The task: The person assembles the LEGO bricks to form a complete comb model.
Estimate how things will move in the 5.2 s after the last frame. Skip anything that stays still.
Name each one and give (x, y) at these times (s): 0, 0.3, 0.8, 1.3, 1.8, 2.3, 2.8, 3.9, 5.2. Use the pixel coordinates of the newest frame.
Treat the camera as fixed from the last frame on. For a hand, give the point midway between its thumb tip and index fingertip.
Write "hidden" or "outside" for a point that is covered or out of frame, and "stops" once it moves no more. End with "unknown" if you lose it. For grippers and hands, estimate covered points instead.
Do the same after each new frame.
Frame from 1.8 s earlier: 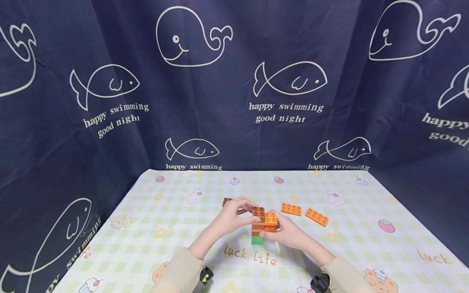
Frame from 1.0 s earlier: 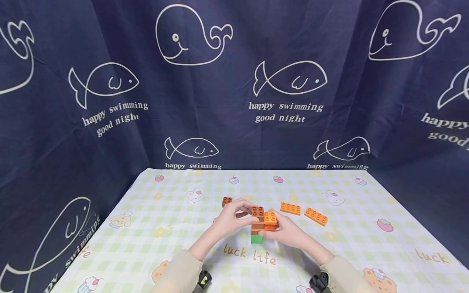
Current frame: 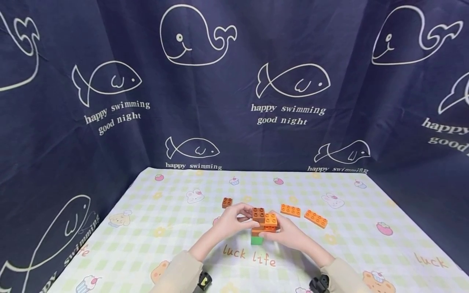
right hand: (264, 227) (264, 227) (269, 226) (274, 225) (280, 223) (285, 219) (290, 216) (308, 210) (321, 214)

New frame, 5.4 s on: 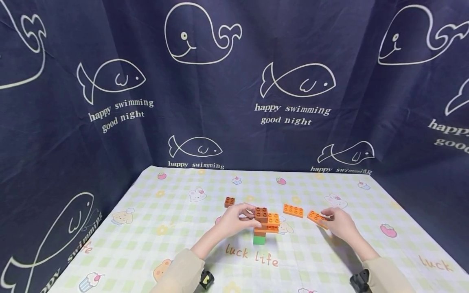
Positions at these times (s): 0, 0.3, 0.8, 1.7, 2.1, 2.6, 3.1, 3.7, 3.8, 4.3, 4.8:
orange 2x4 flat brick: (318, 218) (318, 218) (316, 220) (318, 217) (318, 212) (312, 207) (303, 203) (292, 204) (291, 204) (283, 204) (274, 205)
right hand: (326, 218) (325, 221) (325, 225) (323, 220) (322, 214) (316, 209) (307, 205) (296, 204) (294, 205) (286, 205) (278, 207)

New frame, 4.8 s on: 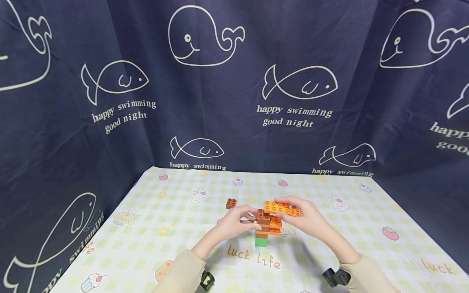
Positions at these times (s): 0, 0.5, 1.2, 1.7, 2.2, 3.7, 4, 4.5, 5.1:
right hand: (280, 208) (275, 210) (274, 212) (273, 213) (273, 215) (274, 214) (273, 214) (273, 219) (271, 223)

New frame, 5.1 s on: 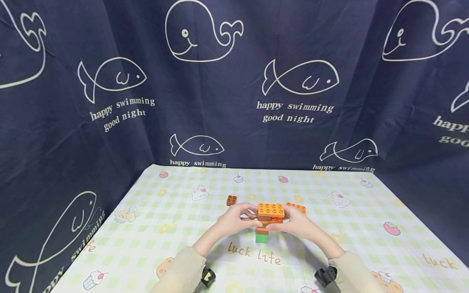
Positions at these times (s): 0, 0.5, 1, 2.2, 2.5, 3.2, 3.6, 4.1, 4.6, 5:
left hand: (266, 219) (266, 219) (267, 219) (254, 206) (248, 201) (243, 194) (241, 193) (239, 195) (238, 198) (236, 200)

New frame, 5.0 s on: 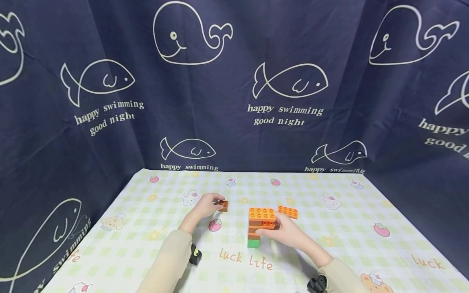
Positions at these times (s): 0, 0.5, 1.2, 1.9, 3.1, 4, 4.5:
brown 2x2 brick: (224, 206) (223, 207) (224, 206) (224, 205) (232, 204) (243, 204) (250, 207)
left hand: (228, 204) (228, 207) (228, 207) (228, 206) (236, 205) (246, 203) (253, 206)

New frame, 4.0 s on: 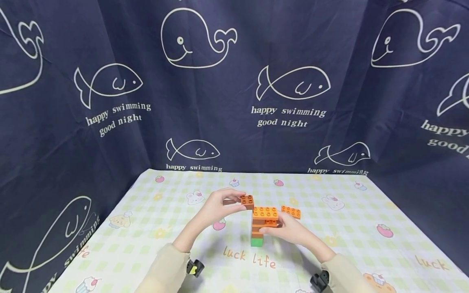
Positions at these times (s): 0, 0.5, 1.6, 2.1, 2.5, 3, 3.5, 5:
brown 2x2 brick: (247, 202) (254, 204) (259, 207) stops
left hand: (250, 202) (256, 204) (264, 207) (265, 208) (266, 209) (265, 210) stops

